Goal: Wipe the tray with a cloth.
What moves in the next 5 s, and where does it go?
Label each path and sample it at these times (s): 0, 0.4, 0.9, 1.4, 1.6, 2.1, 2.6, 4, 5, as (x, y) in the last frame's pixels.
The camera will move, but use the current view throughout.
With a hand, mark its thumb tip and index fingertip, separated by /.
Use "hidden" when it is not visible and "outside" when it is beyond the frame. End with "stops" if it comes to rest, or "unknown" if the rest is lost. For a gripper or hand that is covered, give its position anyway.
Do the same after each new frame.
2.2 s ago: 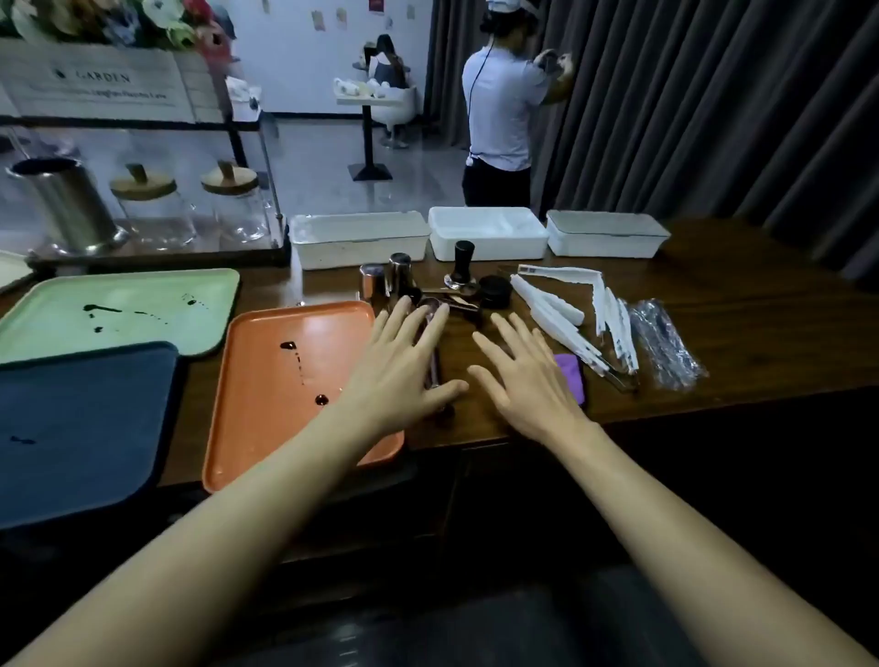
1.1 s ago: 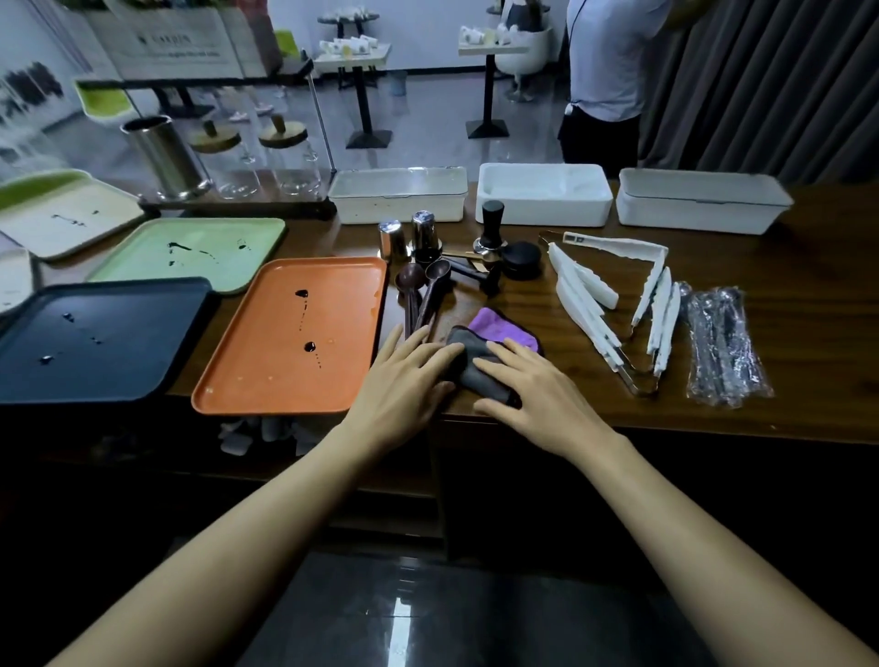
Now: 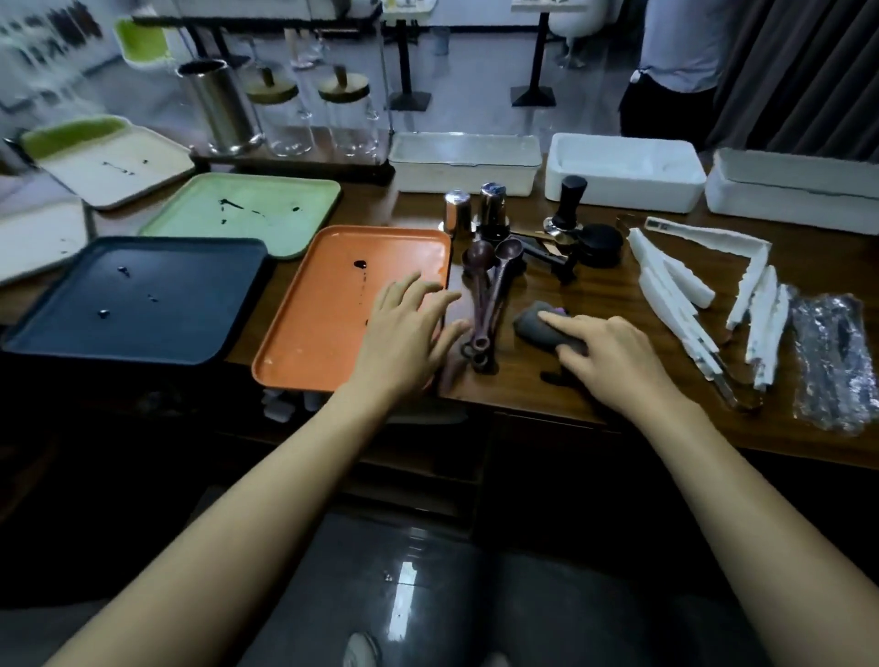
gray and purple cloth: (547, 330) (301, 249) (70, 190) (36, 131) (44, 135) (45, 150) (55, 133) (84, 122) (65, 130)
beige tray: (118, 166) (118, 166) (118, 166) (118, 166) (118, 166) (93, 155) (109, 163) (117, 168) (101, 160)
left hand: (460, 320)/(450, 299) (255, 295)/(249, 269) (94, 235)/(92, 216) (50, 182)/(47, 173) (67, 173)/(54, 149) (71, 173)/(59, 143) stops
right hand: (561, 344)/(541, 305) (348, 273)/(332, 232) (137, 217)/(119, 188) (92, 154)/(76, 131) (88, 160)/(89, 144) (98, 179)/(84, 159) (102, 162)/(94, 149) (122, 148)/(120, 137) (104, 152)/(102, 141)

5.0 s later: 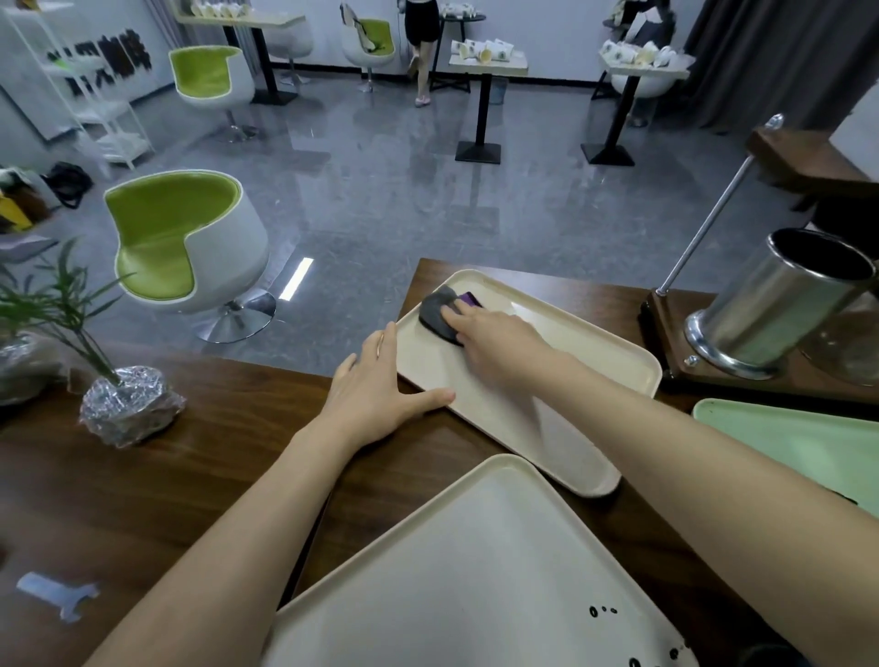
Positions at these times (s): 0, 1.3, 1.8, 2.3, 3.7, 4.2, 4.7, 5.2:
gray and purple cloth: (448, 314) (511, 320) (533, 367) (501, 393) (560, 334) (483, 309) (413, 337) (466, 285)
left hand: (452, 388)/(390, 317) (451, 387)/(389, 319) (450, 389)/(392, 320) (452, 389)/(393, 319) (423, 368)/(390, 317) (426, 370)/(391, 315) (458, 390)/(390, 318) (454, 387)/(410, 330)
right hand: (463, 331)/(444, 307) (528, 339)/(508, 321) (561, 390)/(530, 366) (528, 425)/(498, 396) (571, 367)/(555, 330) (499, 339)/(475, 313) (429, 352)/(399, 331) (495, 302)/(479, 294)

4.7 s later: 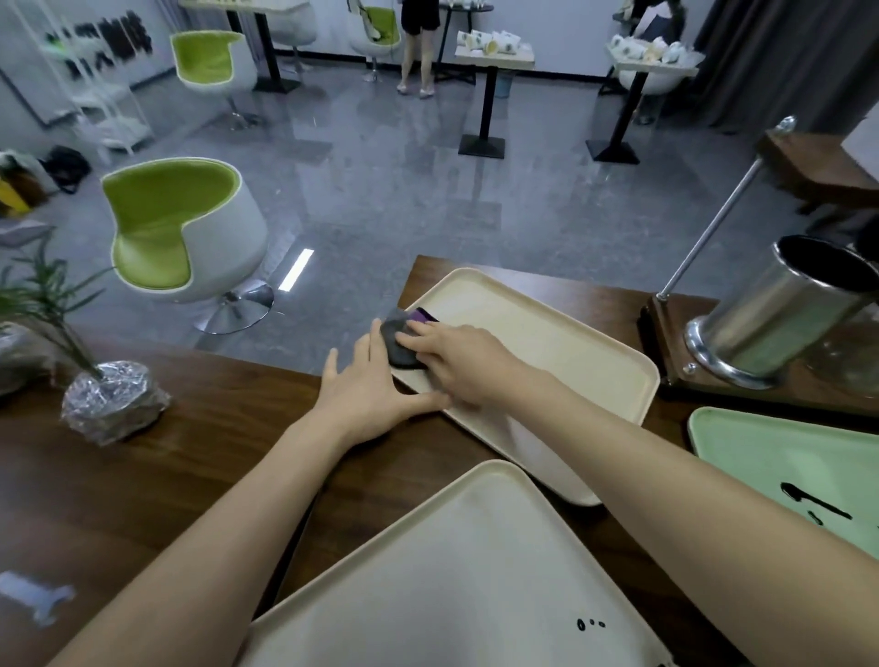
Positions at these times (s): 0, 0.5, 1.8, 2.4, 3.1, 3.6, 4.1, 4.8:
gray and purple cloth: (407, 337) (463, 284) (524, 301) (482, 286) (489, 364) (562, 341) (549, 411) (550, 423)
left hand: (451, 392)/(383, 316) (447, 390)/(403, 329) stops
right hand: (423, 352)/(393, 331) (492, 302)/(476, 293) (549, 326)/(539, 299) (496, 314)/(492, 287) (503, 391)/(485, 357) (577, 365)/(565, 338) (575, 432)/(549, 402) (577, 468)/(554, 414)

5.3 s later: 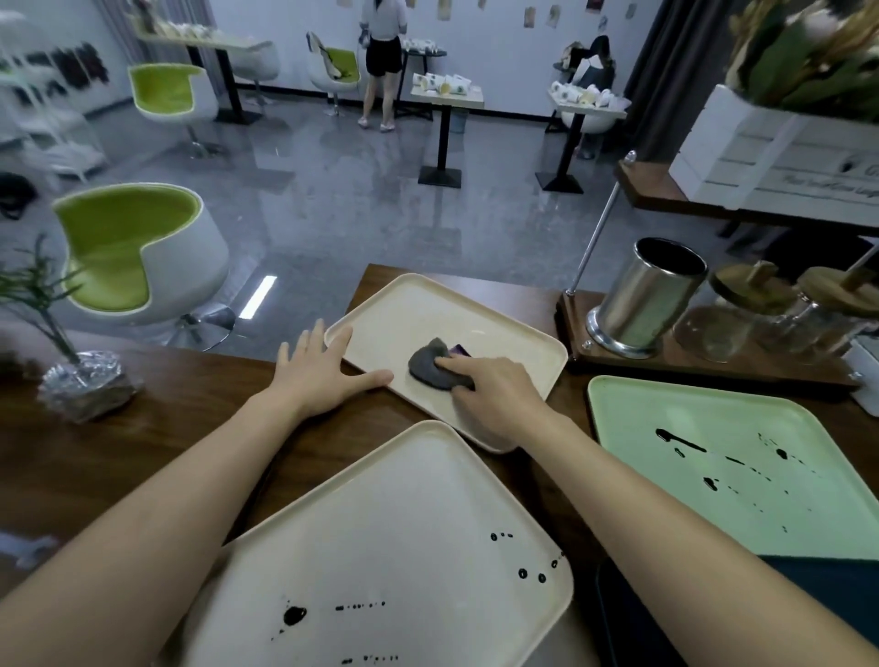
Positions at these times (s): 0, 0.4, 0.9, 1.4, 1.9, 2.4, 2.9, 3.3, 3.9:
gray and purple cloth: (438, 364) (446, 400) (369, 527) outside (363, 515) outside outside (246, 555) (365, 656)
beige tray: (382, 561) (382, 561) (369, 547) (389, 548) (407, 517) (396, 526) (398, 520) (400, 514) (401, 523)
left hand: (390, 370)/(347, 323) (307, 445)/(279, 391) outside outside outside/(165, 609) outside/(183, 608) outside/(175, 610) outside/(143, 622) outside/(175, 611)
right hand: (459, 384)/(437, 359) (467, 420)/(438, 388) (396, 541)/(369, 502) outside (401, 534)/(375, 505) outside outside/(285, 665) (275, 572)/(243, 536) (426, 648)/outside

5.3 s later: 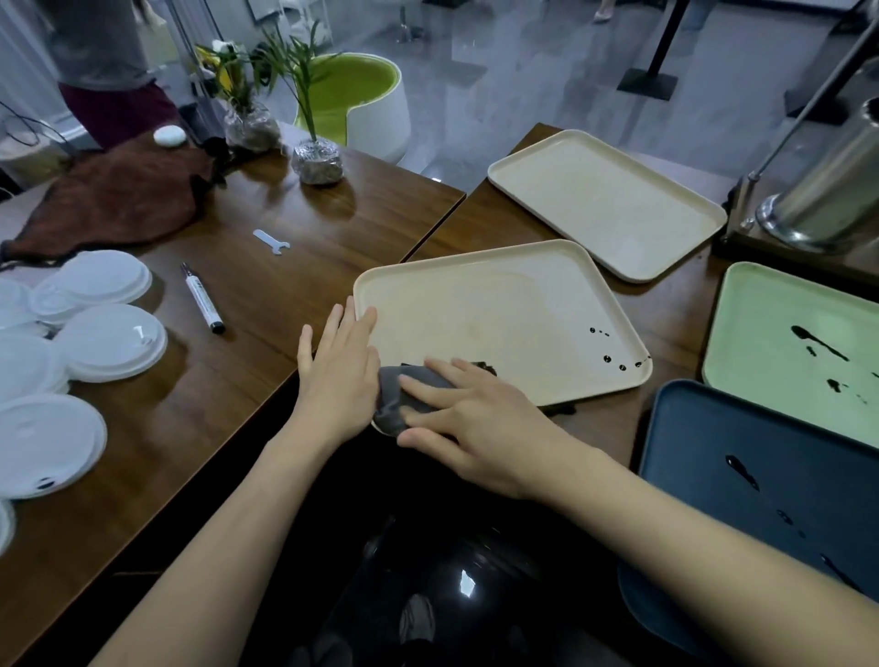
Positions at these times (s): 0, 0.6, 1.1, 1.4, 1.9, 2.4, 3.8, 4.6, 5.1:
gray and purple cloth: (411, 396) (444, 266) (534, 250) (424, 354) (409, 367) (564, 320) (576, 343) (560, 294) (554, 337)
beige tray: (497, 333) (489, 331) (481, 336) (487, 331) (484, 330) (482, 332) (470, 343) (469, 341) (482, 349)
left hand: (359, 345)/(365, 300) (359, 343)/(364, 300) (357, 347)/(364, 302) (358, 344)/(363, 300) (359, 347)/(366, 303) (415, 337)/(428, 297) (421, 345)/(423, 309) stops
right hand: (408, 432)/(408, 430) (446, 293)/(443, 268) (556, 276)/(538, 251) (458, 394)/(425, 368) (443, 399)/(397, 378) (587, 361)/(558, 326) (585, 382)/(577, 351) (536, 329)/(561, 291) (513, 381)/(553, 331)

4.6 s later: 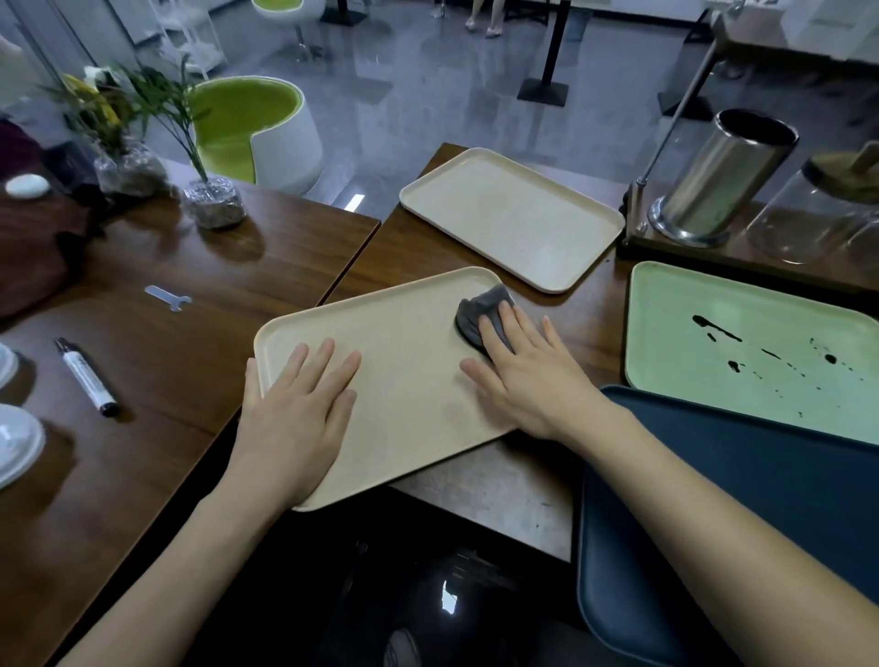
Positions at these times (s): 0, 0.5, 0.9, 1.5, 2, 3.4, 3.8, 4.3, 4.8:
gray and purple cloth: (485, 318) (484, 365) (430, 378) (407, 368) (427, 314) (323, 405) (411, 383) (772, 508) (819, 575)
beige tray: (400, 382) (414, 390) (414, 390) (413, 388) (412, 380) (417, 373) (407, 374) stops
left hand: (345, 387)/(352, 349) (347, 385)/(354, 352) (347, 387)/(356, 353) (314, 379)/(309, 339) (252, 377)/(250, 323) (254, 371)/(262, 325) (258, 377)/(267, 331) (682, 462)/(663, 408) (707, 567)/(676, 502)
right hand: (466, 358)/(486, 313) (449, 419)/(483, 356) (419, 440)/(440, 389) (419, 429)/(421, 379) (424, 346)/(438, 297) (359, 429)/(320, 407) (438, 403)/(408, 376) (814, 494)/(731, 461) (853, 566)/(822, 490)

